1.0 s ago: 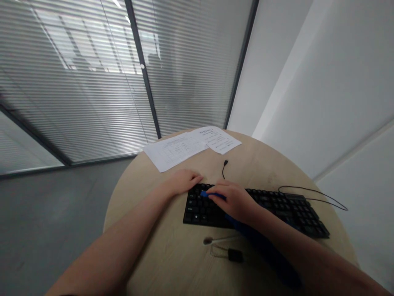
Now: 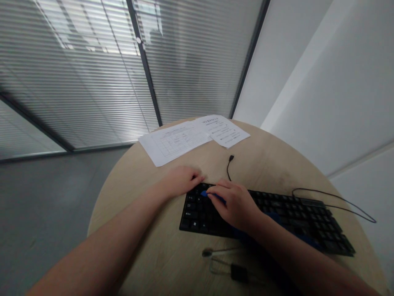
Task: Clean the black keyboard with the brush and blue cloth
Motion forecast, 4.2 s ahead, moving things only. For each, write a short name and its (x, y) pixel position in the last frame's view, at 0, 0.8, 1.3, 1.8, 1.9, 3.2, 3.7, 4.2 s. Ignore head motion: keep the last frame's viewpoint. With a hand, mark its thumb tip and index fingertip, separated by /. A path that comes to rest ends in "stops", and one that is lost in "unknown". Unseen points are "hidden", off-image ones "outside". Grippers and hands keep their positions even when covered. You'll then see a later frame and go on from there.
blue cloth: (259, 244) (256, 246) (265, 218) (269, 217) (269, 216) (269, 216) (255, 246) (257, 251)
right hand: (209, 196)/(205, 196) (208, 204)/(206, 206) (207, 204)/(204, 205) (206, 204)/(203, 204) (206, 204)/(203, 204) (205, 203)/(202, 202) stops

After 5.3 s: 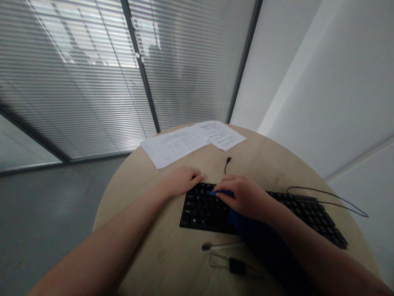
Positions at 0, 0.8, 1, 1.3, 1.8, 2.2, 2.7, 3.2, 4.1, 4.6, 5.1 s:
blue cloth: (260, 239) (258, 242) (260, 243) (270, 241) (267, 256) (261, 249) (263, 247) (263, 247) (265, 247) (265, 250) (267, 251)
left hand: (205, 177)/(196, 184) (209, 182)/(200, 186) (209, 181)/(199, 186) (209, 181)/(200, 185) (220, 178)/(207, 182) (218, 177)/(208, 183) stops
right hand: (218, 194)/(213, 194) (214, 201)/(212, 204) (214, 201)/(212, 203) (225, 193)/(222, 194) (222, 203)/(217, 202) (224, 203)/(217, 202) (225, 204)/(216, 200) (227, 204)/(215, 199) (234, 200)/(225, 199) (227, 206)/(223, 205) (227, 203)/(223, 203)

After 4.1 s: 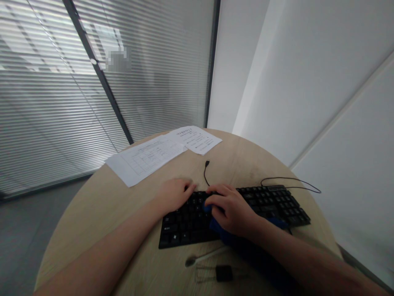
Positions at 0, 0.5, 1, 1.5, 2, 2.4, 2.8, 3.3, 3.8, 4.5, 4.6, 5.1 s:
blue cloth: (247, 247) (248, 250) (250, 251) (249, 250) (248, 251) (249, 251) (253, 245) (253, 248) (253, 249) (255, 245) stops
right hand: (215, 207)/(205, 208) (209, 214)/(205, 213) (208, 211)/(205, 212) (207, 210)/(205, 211) (207, 211)/(205, 212) (207, 210)/(204, 211) (218, 201)/(215, 200) (217, 212)/(211, 210) (216, 213)/(211, 212) (223, 205)/(218, 205) (225, 205)/(220, 205) (222, 212)/(217, 213)

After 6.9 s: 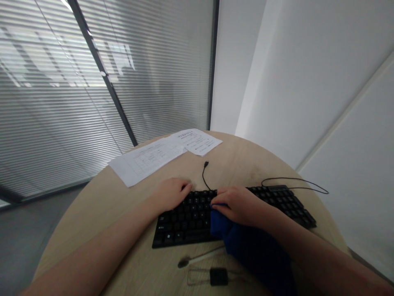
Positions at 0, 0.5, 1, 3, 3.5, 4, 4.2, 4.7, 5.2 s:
blue cloth: (252, 244) (252, 245) (255, 240) hidden (266, 220) (307, 245) (283, 257) (281, 259) (280, 258)
right hand: (215, 207)/(214, 210) (218, 208)/(215, 211) (224, 207)/(219, 208) unknown

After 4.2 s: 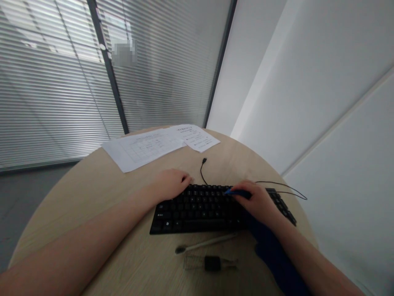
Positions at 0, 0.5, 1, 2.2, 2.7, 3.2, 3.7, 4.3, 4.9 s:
blue cloth: (271, 247) (268, 249) (267, 248) (269, 247) (269, 247) (276, 251) (279, 254) stops
right hand: (235, 193)/(232, 192) (227, 202)/(221, 201) (226, 203)/(221, 204) (232, 201)/(227, 203) (231, 201)/(227, 204) (239, 194)/(235, 195) (238, 200)/(234, 201) (245, 193)/(242, 195) (243, 198)/(238, 200)

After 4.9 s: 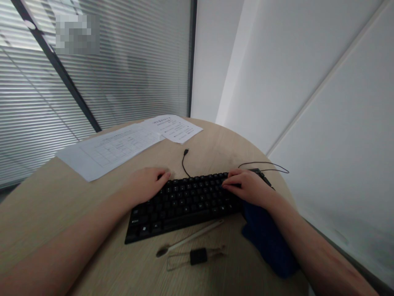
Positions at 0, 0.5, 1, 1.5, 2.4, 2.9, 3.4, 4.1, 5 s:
right hand: (226, 187)/(222, 190) (227, 186)/(223, 189) (231, 188)/(227, 190) (231, 189)/(229, 192) (241, 184)/(240, 188) (239, 185)/(236, 188) (244, 185)/(241, 187) (244, 184)/(242, 186) (245, 180)/(242, 180)

